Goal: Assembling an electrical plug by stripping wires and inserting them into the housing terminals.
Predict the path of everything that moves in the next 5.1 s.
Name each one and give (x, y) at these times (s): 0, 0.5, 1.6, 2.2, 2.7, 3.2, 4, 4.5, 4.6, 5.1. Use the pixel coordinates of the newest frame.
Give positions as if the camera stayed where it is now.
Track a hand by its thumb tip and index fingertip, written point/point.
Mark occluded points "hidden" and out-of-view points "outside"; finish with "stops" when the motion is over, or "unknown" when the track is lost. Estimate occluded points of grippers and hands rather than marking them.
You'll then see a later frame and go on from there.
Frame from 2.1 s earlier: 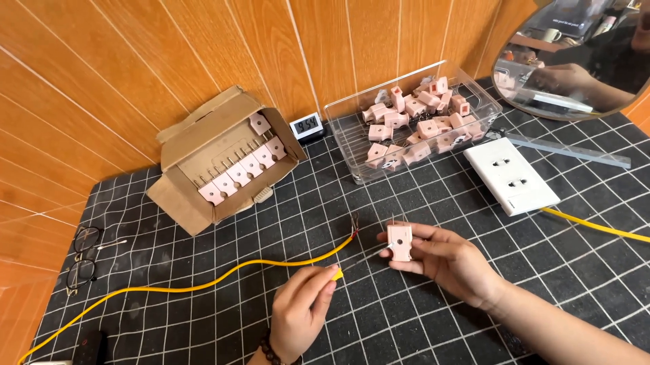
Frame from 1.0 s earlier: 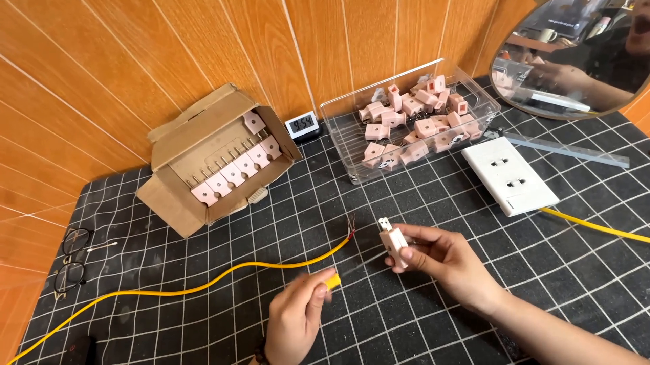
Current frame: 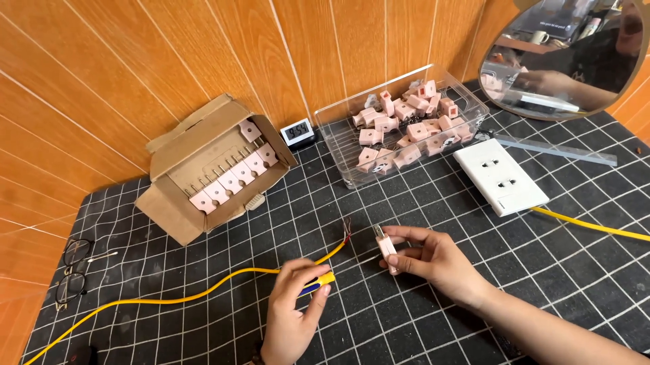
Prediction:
yellow screwdriver: (324, 279) (329, 277) (323, 278) (328, 280) (338, 286) (326, 276) stops
pink plug housing half (outer face showing): (386, 252) (388, 252) (391, 247) (387, 226) stops
pink plug housing half (hollow ribbed shell): (392, 248) (394, 248) (407, 235) (416, 212) (432, 200) stops
metal plug prong: (379, 231) (383, 232) hidden (394, 246) (394, 246) (394, 246) (394, 246) (394, 246) (395, 248) (398, 255)
metal plug prong: (376, 232) (380, 233) hidden (384, 248) stops
left hand: (325, 286)/(328, 268) (324, 284)/(330, 267) (318, 283)/(323, 271) (324, 284)/(329, 273) (334, 291)/(339, 282) (321, 282)/(325, 272) stops
right hand: (392, 263)/(382, 229) (392, 261)/(384, 231) (400, 251)/(397, 228) (426, 216)/(419, 204) (397, 271)/(389, 262) (398, 322)/(387, 308) (438, 226)/(429, 210) (400, 266)/(391, 245) (402, 267)/(398, 254) (412, 255)/(406, 248)

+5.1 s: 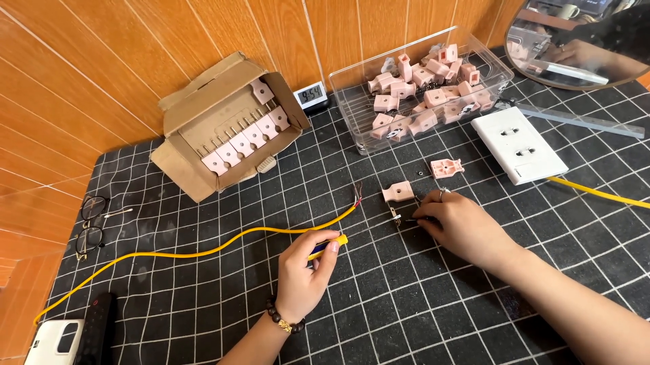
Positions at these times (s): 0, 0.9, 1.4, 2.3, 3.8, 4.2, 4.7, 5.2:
yellow screwdriver: (338, 240) (340, 243) (341, 245) (342, 244) (341, 243) (344, 241) (344, 246) (354, 252)
metal plug prong: (409, 220) (414, 202) (408, 213) (408, 212) (406, 210) (408, 208) (404, 210) (393, 226)
left hand: (334, 244)/(339, 237) (339, 249)/(340, 240) (342, 253)/(343, 242) (341, 250)/(347, 235) (342, 248)/(346, 234) (345, 247)/(349, 233) (335, 244)/(346, 237) (348, 252)/(353, 244)
right hand: (421, 224)/(415, 217) (421, 207)/(412, 199) (415, 217)/(402, 211) (409, 219)/(402, 215) (407, 218)/(400, 214) (410, 215)/(403, 212) (408, 218)/(399, 212) (397, 237)/(389, 232)

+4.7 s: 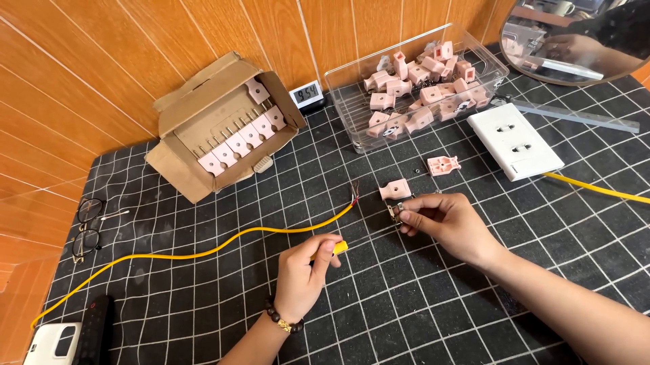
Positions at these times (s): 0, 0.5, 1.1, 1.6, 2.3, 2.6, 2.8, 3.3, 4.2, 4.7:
metal plug prong: (399, 211) (388, 227) (395, 241) stops
metal plug prong: (391, 212) (391, 212) (391, 212) (397, 213) (409, 202) (409, 196) (402, 204) (405, 202) (406, 209) (404, 212)
left hand: (330, 245)/(341, 239) (343, 254)/(348, 245) (324, 240)/(331, 231) (324, 241)/(331, 232) (326, 242)/(333, 235) (326, 243)/(334, 234) (326, 243)/(334, 236) (333, 244)/(335, 235) (340, 252)/(340, 245) (342, 253)/(345, 252)
right hand: (403, 218)/(394, 213) (393, 238)/(384, 233) (396, 242)/(389, 232) (402, 232)/(401, 221) (414, 211)/(405, 197) (414, 205)/(405, 200) (405, 213)/(398, 206) (408, 211)/(397, 201) (410, 215)/(399, 211) (409, 218)/(400, 214)

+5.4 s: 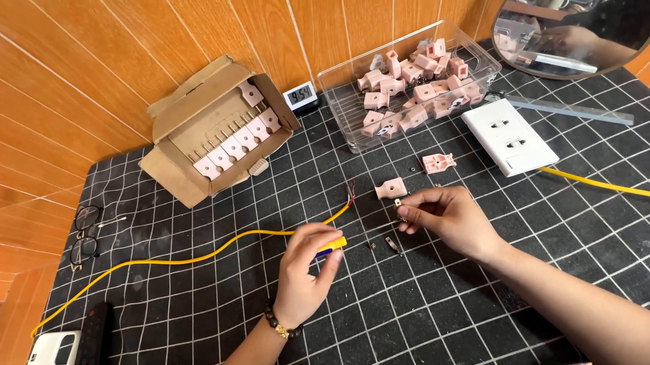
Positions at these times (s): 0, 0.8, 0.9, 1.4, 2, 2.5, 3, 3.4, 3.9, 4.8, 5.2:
yellow screwdriver: (336, 243) (337, 245) (337, 245) (338, 250) (338, 246) (336, 245) (342, 244) (341, 242) (348, 249) (328, 236) (331, 233)

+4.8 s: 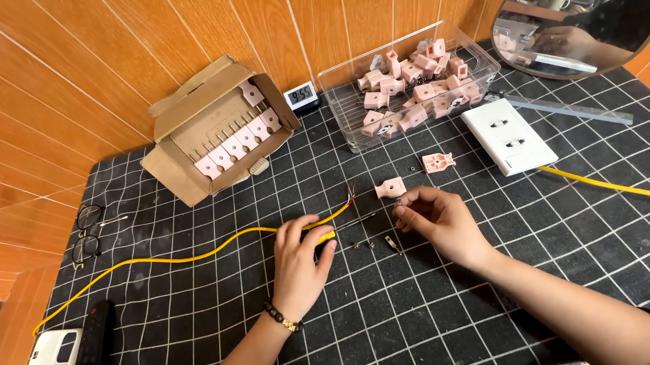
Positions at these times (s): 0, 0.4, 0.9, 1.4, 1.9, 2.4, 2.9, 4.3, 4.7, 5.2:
metal plug prong: (397, 205) (397, 205) (402, 214) (415, 208) (401, 223) (384, 241) (382, 239) (383, 246) (373, 257) (376, 255)
small brass terminal screw: (370, 244) (370, 244) (370, 244) (370, 244) hidden hidden hidden hidden (363, 265) (367, 268)
left hand: (332, 243)/(331, 230) (337, 244)/(331, 226) (334, 244)/(331, 226) (350, 256)/(355, 239) (366, 275)/(370, 263) (361, 273)/(370, 268) (358, 266)/(360, 259) (368, 279)/(365, 271) (366, 272)/(361, 266) (362, 271)/(366, 266)
right hand: (399, 212)/(398, 212) (399, 213)/(398, 213) (404, 219)/(400, 214) (420, 212)/(418, 205) (395, 238)/(391, 238) (385, 240)/(382, 242) (387, 245)/(368, 233) (386, 254)/(374, 244) (378, 268)/(370, 261) (378, 265)/(375, 262)

